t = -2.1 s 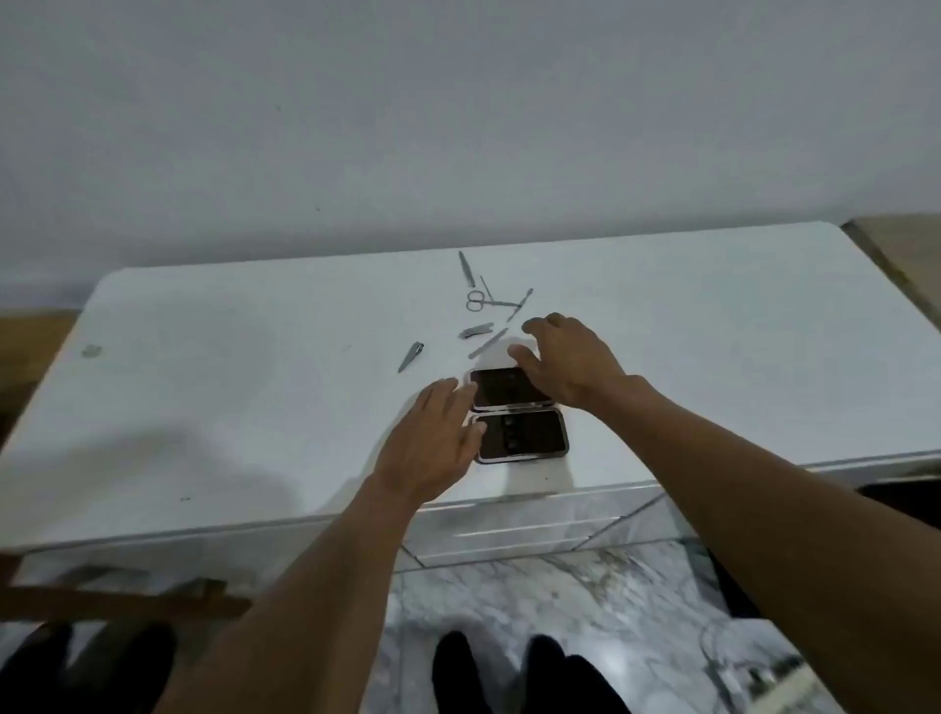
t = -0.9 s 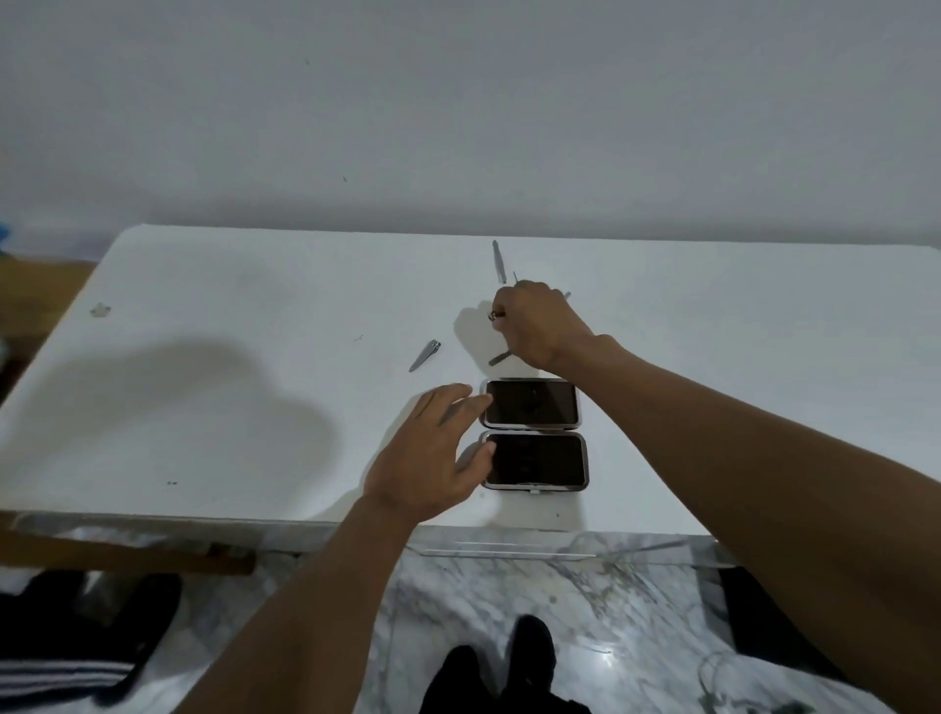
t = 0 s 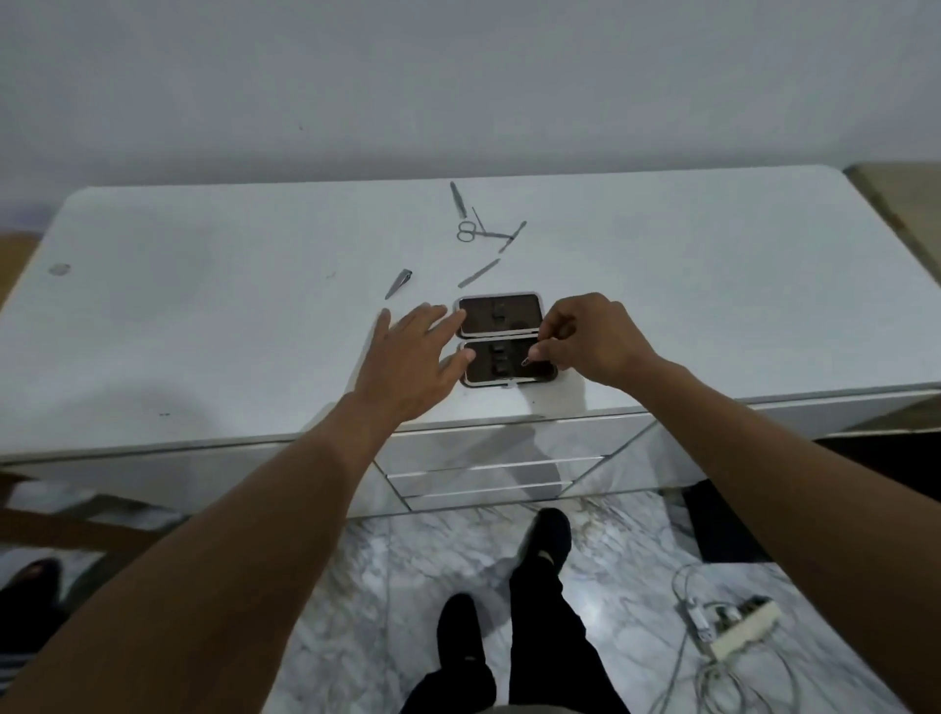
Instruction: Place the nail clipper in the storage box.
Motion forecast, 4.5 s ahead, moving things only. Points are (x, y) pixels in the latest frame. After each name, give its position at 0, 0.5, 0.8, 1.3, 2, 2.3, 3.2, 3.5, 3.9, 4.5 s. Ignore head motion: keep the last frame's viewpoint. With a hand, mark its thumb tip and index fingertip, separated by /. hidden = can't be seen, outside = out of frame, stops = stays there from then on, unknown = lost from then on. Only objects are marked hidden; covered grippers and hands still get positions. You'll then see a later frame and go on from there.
large silver nail clipper: (535, 355) (531, 359) (528, 361) (520, 364) (502, 367) stops
small silver nail clipper: (398, 283) (398, 283) (398, 283) (398, 283) (398, 283) (398, 283) (393, 280) (388, 272) (415, 238) (519, 301)
right hand: (530, 353)/(545, 345) (543, 351)/(534, 349) (538, 356)/(532, 355) (540, 359)/(527, 359) (522, 360)/(511, 358) (522, 359)/(512, 359) (406, 269)/(393, 272) (405, 264)/(397, 268) (441, 246)/(423, 252) (536, 304)/(525, 302)

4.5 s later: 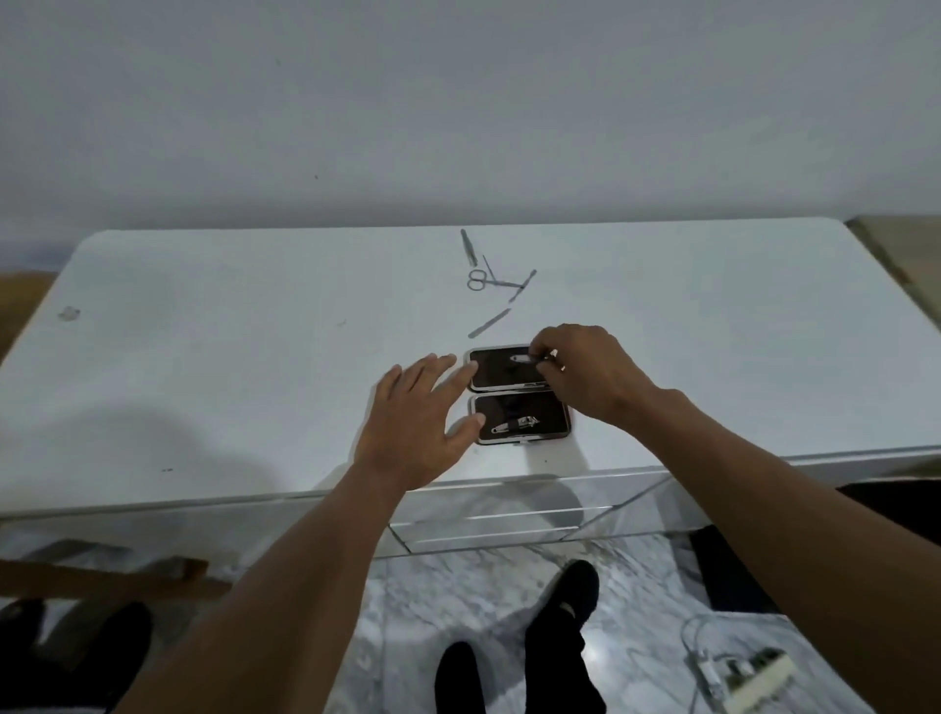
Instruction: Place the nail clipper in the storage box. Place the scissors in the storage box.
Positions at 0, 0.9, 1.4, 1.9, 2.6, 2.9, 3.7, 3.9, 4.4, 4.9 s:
small silver nail clipper: (529, 358) (534, 399) (504, 403) stops
small silver scissors: (490, 281) (490, 281) (490, 281) (490, 281) (490, 281) (474, 282) (528, 321) (544, 342) (550, 381) (553, 396)
right hand: (547, 361)/(535, 358) (557, 397)/(545, 398) (525, 398)/(512, 396) (530, 358)/(521, 362) (493, 270)/(491, 279) (481, 276)/(486, 274) (537, 309)/(547, 301) (558, 337)/(564, 327) (572, 382)/(566, 382) (582, 386)/(569, 390)

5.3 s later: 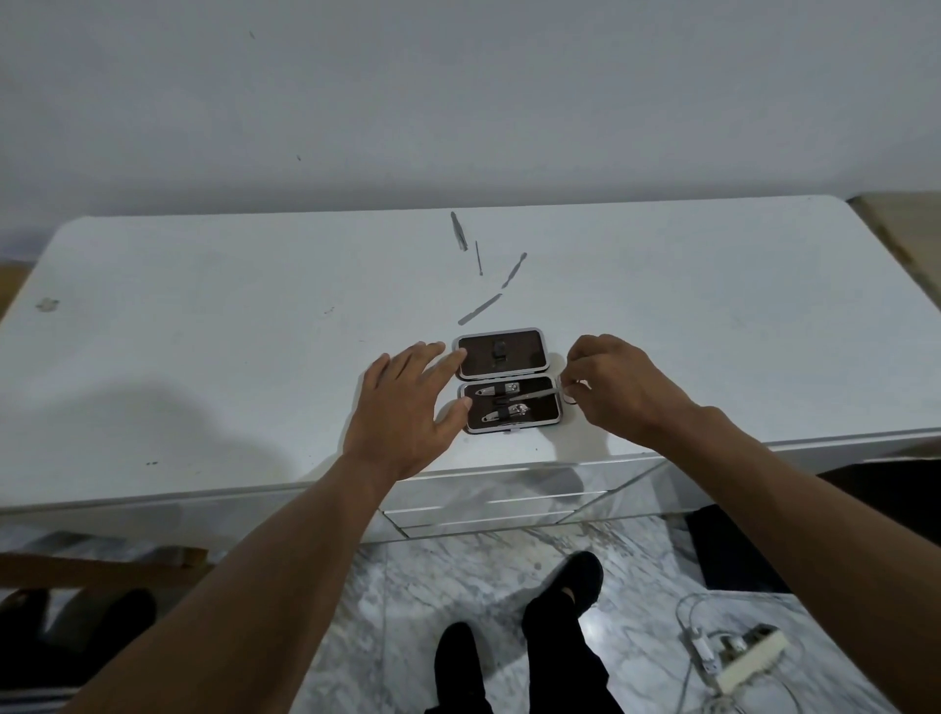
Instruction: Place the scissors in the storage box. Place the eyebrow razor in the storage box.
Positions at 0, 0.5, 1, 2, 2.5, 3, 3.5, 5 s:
small silver scissors: (545, 392) (532, 394) (518, 398) stops
silver tweezers: (459, 231) (459, 231) (459, 231) (459, 231) (459, 231) (459, 231) (458, 217) (530, 355)
right hand: (575, 380)/(564, 392) (556, 384)/(550, 397) (540, 388)/(536, 401) (535, 388)/(529, 399) (539, 376)/(534, 382) (484, 265)/(480, 267) (461, 239)/(460, 238) (565, 349)/(557, 356)

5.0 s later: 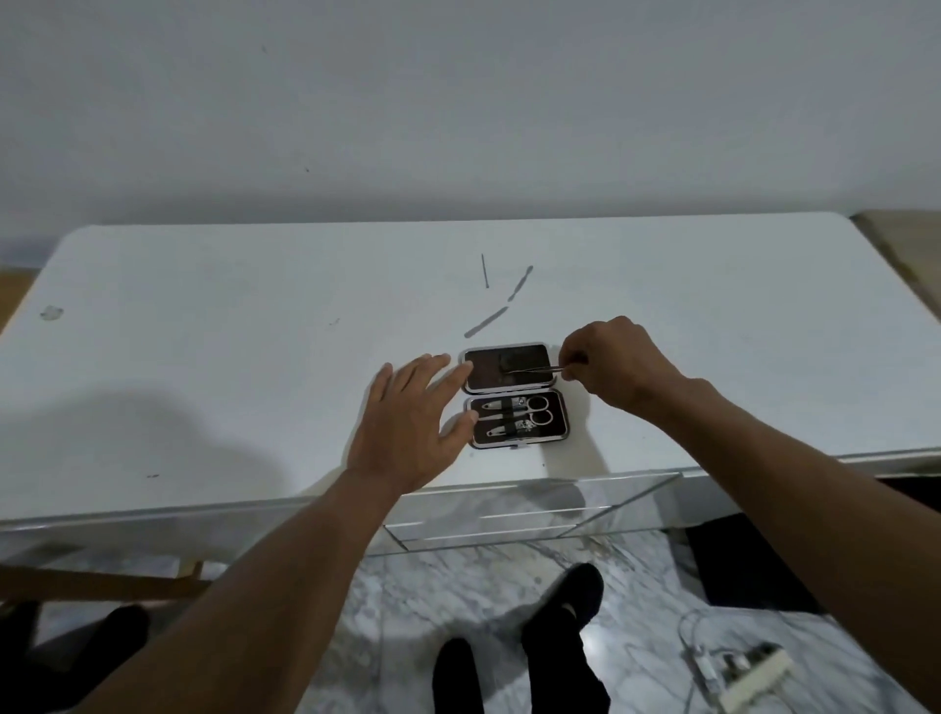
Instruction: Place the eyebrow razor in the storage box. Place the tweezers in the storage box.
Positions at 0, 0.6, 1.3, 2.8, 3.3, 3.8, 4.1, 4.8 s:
silver tweezers: (537, 369) (541, 364) (515, 367) (505, 366) stops
right hand: (572, 364)/(564, 371) (578, 356)/(575, 367) (543, 351)/(543, 364) (520, 341)/(518, 349) (491, 324)/(485, 323) (483, 328)/(490, 317) (487, 328)/(490, 320) (494, 307)/(497, 295)

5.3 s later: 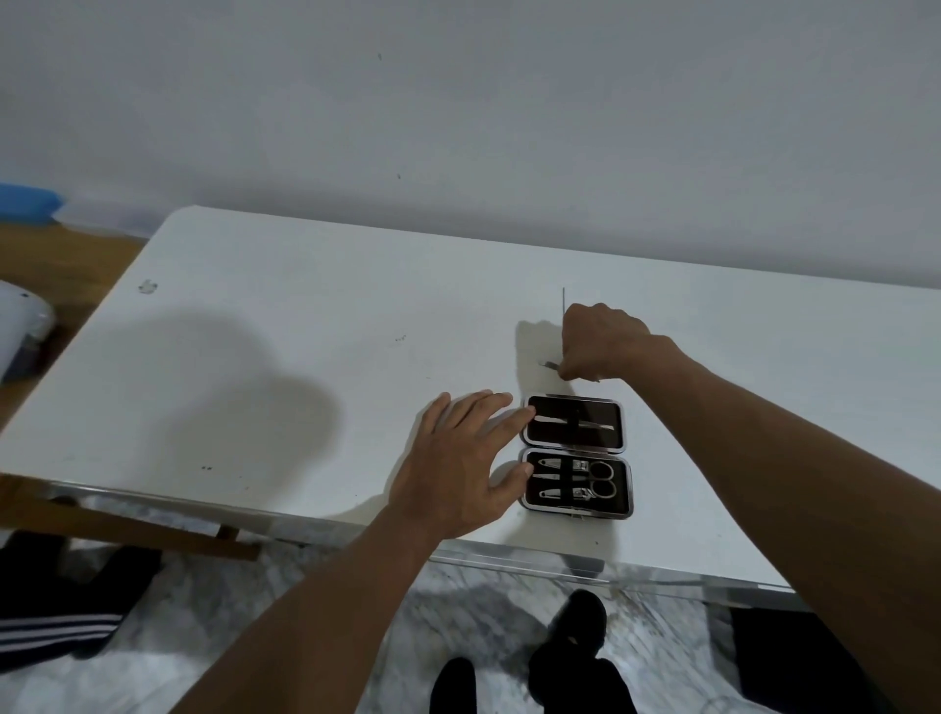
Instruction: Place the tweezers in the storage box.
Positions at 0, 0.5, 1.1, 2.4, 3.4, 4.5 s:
flat metal eyebrow razor: (554, 367) (552, 363) (592, 375) (593, 443) (583, 438) (571, 436)
right hand: (572, 372)/(581, 358) (567, 383)/(577, 363) (613, 372)/(591, 377) (629, 437)/(602, 434) (623, 430)/(603, 435) (618, 430)/(598, 432)

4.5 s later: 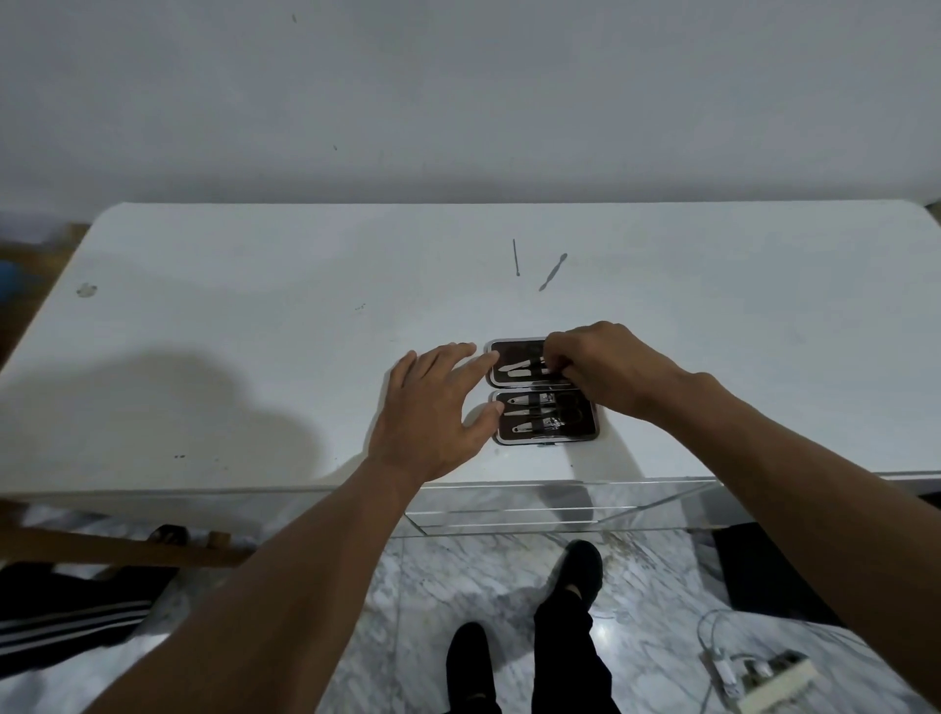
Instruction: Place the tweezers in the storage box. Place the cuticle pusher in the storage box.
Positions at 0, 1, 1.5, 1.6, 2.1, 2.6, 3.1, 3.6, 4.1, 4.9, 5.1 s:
thin metal cuticle pusher: (553, 272) (553, 272) (553, 272) (553, 272) (553, 282) (553, 291) (560, 339) (559, 338) (563, 343) (550, 344) (540, 345)
right hand: (578, 361)/(559, 366) (572, 332)/(566, 340) (574, 287)/(545, 279) (563, 281)/(543, 276) (570, 284)/(566, 277) (562, 303)/(565, 302) (571, 336)/(565, 335) (583, 332)/(566, 333) (589, 337)/(567, 338) (581, 343)/(560, 351) (578, 344)/(555, 349)

